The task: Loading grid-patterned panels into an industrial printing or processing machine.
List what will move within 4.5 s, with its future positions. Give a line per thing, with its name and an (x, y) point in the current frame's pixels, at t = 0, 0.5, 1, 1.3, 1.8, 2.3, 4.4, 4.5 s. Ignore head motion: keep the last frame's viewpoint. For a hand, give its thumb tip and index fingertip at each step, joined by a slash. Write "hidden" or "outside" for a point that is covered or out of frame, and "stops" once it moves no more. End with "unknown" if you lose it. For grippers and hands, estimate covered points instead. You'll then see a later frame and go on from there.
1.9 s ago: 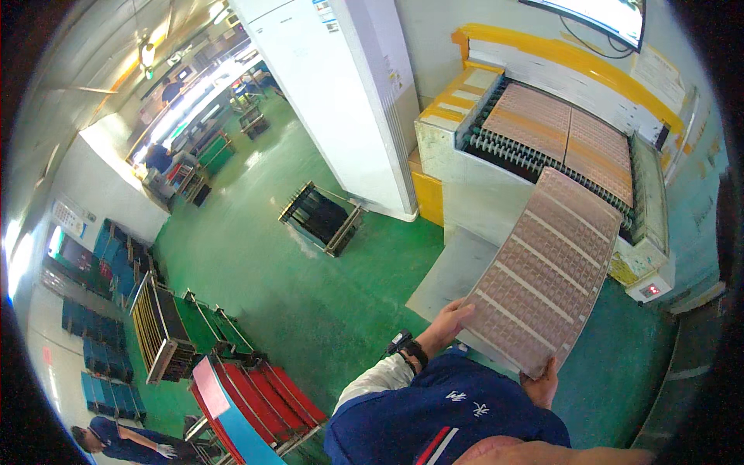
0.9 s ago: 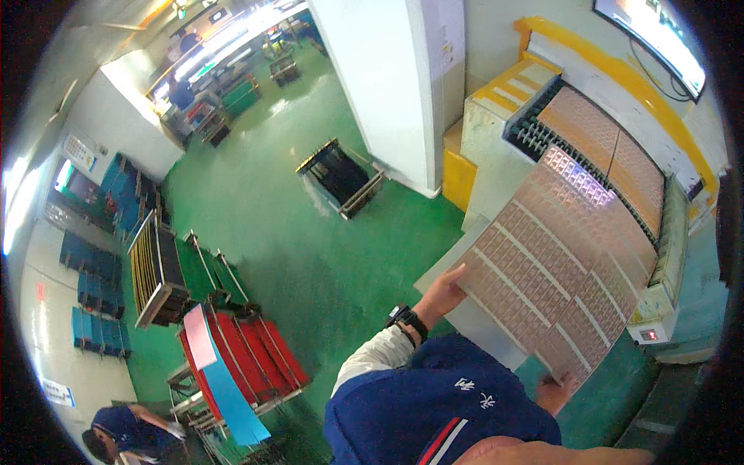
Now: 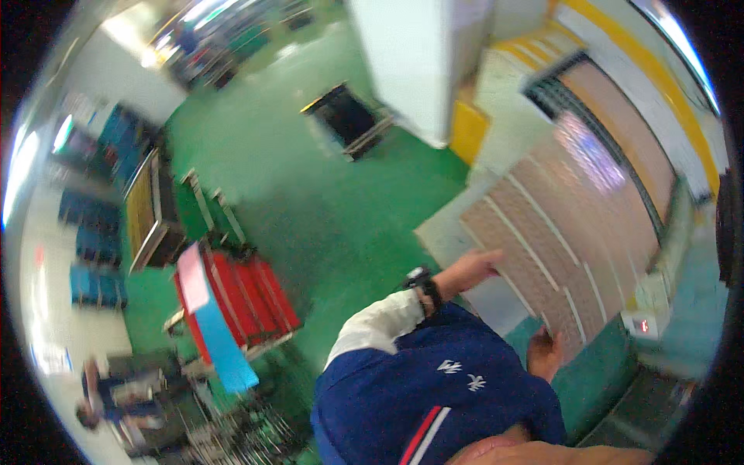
copper grid-patterned panel: (544, 221) (552, 200) (553, 186) (547, 190) (549, 198) (548, 204) (540, 212) (541, 212)
copper grid-patterned panel: (604, 262) (608, 277) (607, 278) (599, 285) (595, 289) (591, 291) stops
left hand: (499, 258)/(505, 259) (488, 254)/(486, 244) (493, 235)/(491, 226) (489, 237)/(488, 228) (493, 240)/(490, 233) (492, 246)/(490, 236) (486, 258)/(486, 250) (486, 259)/(486, 252)
right hand: (560, 334)/(552, 329) (550, 337)/(547, 334) (562, 342)/(559, 339) (556, 346)/(553, 343) (553, 346)/(550, 342) (549, 347)/(548, 341) (544, 351)/(543, 347) (544, 351)/(542, 347)

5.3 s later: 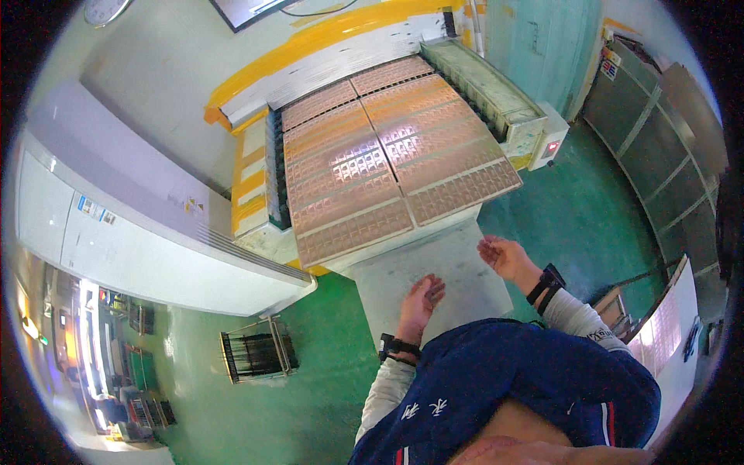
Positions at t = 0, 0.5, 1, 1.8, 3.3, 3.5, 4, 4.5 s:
left hand: (428, 281)/(433, 275) (485, 288)/(495, 286) (518, 304)/(522, 298) (583, 330)/(580, 340) (615, 362)/(613, 360) (617, 363)/(616, 361) (617, 358)/(617, 355) (619, 365)/(619, 361)
right hand: (493, 239)/(487, 239) (492, 272)/(479, 271) (532, 287)/(520, 282) (601, 325)/(593, 318) (599, 439)/(611, 436) (599, 444)/(610, 442) (598, 444)/(608, 439) (611, 436)/(612, 428)

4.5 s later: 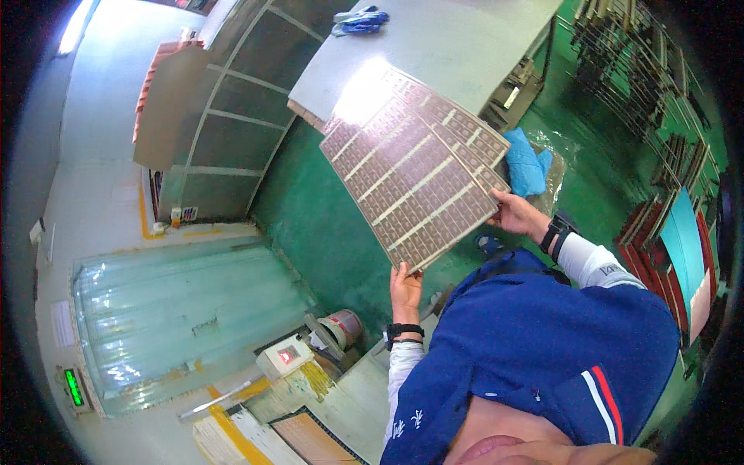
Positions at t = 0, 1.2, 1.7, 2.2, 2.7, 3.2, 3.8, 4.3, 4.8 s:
copper grid-patterned panel: (405, 184) (378, 219) (431, 224) (425, 249) (444, 282) (453, 294) (451, 303) (451, 314) (448, 317)
copper grid-patterned panel: (465, 163) (362, 170) (397, 187) (392, 207) (395, 224) (395, 231) (394, 239) (393, 249) (392, 251)
left hand: (403, 264)/(401, 261) (477, 233)/(466, 237) (504, 206)/(495, 216) (503, 231)/(493, 236) (521, 260)/(513, 264) (531, 281)/(517, 285) (521, 277)/(513, 288) (522, 290)/(513, 298) (523, 294)/(515, 300)
right hand: (495, 190)/(485, 193) (440, 143)/(444, 136) (438, 149)/(438, 156) (432, 166)/(436, 179) (429, 170)/(431, 179) (428, 173)/(431, 183) (434, 185)/(432, 193) (425, 187)/(424, 196) (419, 190)/(420, 200)

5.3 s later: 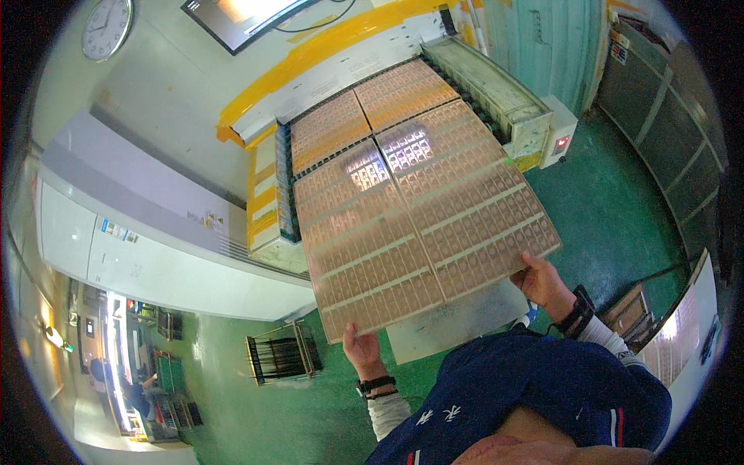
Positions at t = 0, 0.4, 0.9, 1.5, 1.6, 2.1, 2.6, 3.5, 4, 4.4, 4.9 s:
copper grid-patterned panel: (363, 236) (362, 233) (359, 228) (357, 223) (359, 221) (357, 216) (357, 210) (356, 204) (353, 198) stops
copper grid-patterned panel: (467, 195) (464, 192) (459, 188) (457, 184) (458, 182) (457, 175) (455, 169) (451, 163) (445, 169) stops
left hand: (350, 327)/(347, 313) (345, 320)/(347, 310) (339, 312)/(343, 300) (339, 311)/(344, 306) (339, 306)/(345, 303) (337, 300)/(342, 293) (335, 287)/(341, 282) (337, 282)/(338, 269) (359, 288)/(359, 273) (436, 305)/(442, 299) (456, 323)/(461, 323)
right hand: (526, 252)/(515, 249) (525, 247)/(515, 243) (524, 242)/(517, 242) (523, 240)/(515, 239) (523, 240)/(516, 237) (521, 230)/(515, 226) (517, 222)/(511, 222) (512, 214)/(507, 216) (505, 229)/(499, 232) (528, 267)/(523, 269) (621, 330)/(618, 329)

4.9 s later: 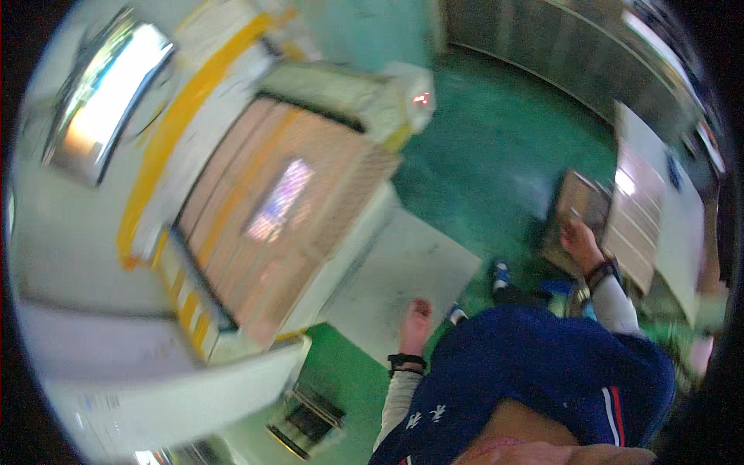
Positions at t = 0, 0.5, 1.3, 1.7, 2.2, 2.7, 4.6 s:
copper grid-patterned panel: (634, 215) (634, 215) (677, 238) (656, 234) (646, 230) (646, 232) (599, 201)
copper grid-patterned panel: hidden hidden hidden hidden (658, 275) (654, 273) (637, 181)
left hand: (418, 305)/(422, 303) (456, 294)/(463, 290) (604, 247)/(598, 246) (607, 244)/(602, 241) (603, 240)/(598, 238) (604, 235)/(601, 235) (621, 284)/(617, 278)
right hand: (572, 222)/(569, 223) (638, 274)/(642, 271) (641, 297)/(651, 287) (648, 304)/(653, 298) (646, 299)/(642, 300) (647, 300)/(645, 300) (648, 226)/(640, 225)

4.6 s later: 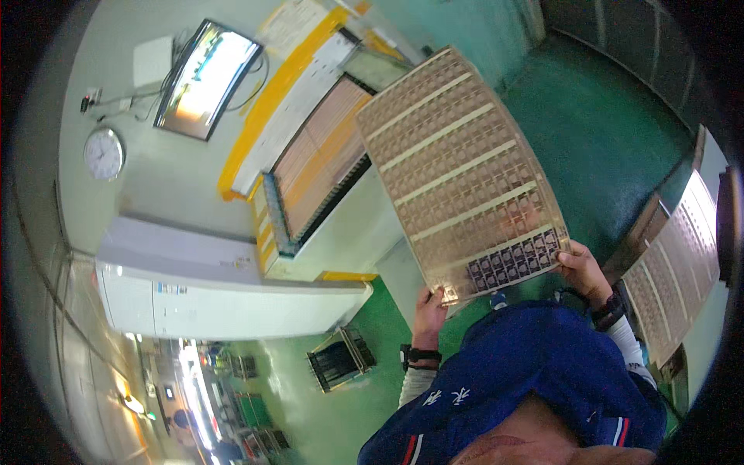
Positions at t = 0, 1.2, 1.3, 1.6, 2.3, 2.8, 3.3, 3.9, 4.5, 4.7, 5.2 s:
copper grid-patterned panel: (459, 174) (378, 230) (381, 234) (354, 245) (350, 247) (343, 246) (336, 239) (333, 236) (332, 234) stops
copper grid-patterned panel: (511, 151) (434, 178) (431, 179) (415, 178) (404, 181) (403, 178) (401, 176) (402, 172) (399, 167) stops
left hand: (439, 290)/(440, 280) (378, 312)/(383, 308) (376, 315)/(381, 310) (361, 320)/(365, 309) (373, 320)/(367, 315) (364, 316)/(359, 309) (352, 308)/(347, 301) (348, 304)/(346, 297) (346, 301)/(344, 291) (346, 301)/(343, 291) (340, 298)/(337, 288)
right hand: (562, 254)/(551, 246) (504, 211)/(494, 210) (505, 211)/(495, 210) (514, 192)/(499, 191) (483, 220)/(478, 216) (484, 211)/(482, 206) (477, 206)/(474, 200) (472, 204)/(470, 200) (471, 201)/(469, 201) stops

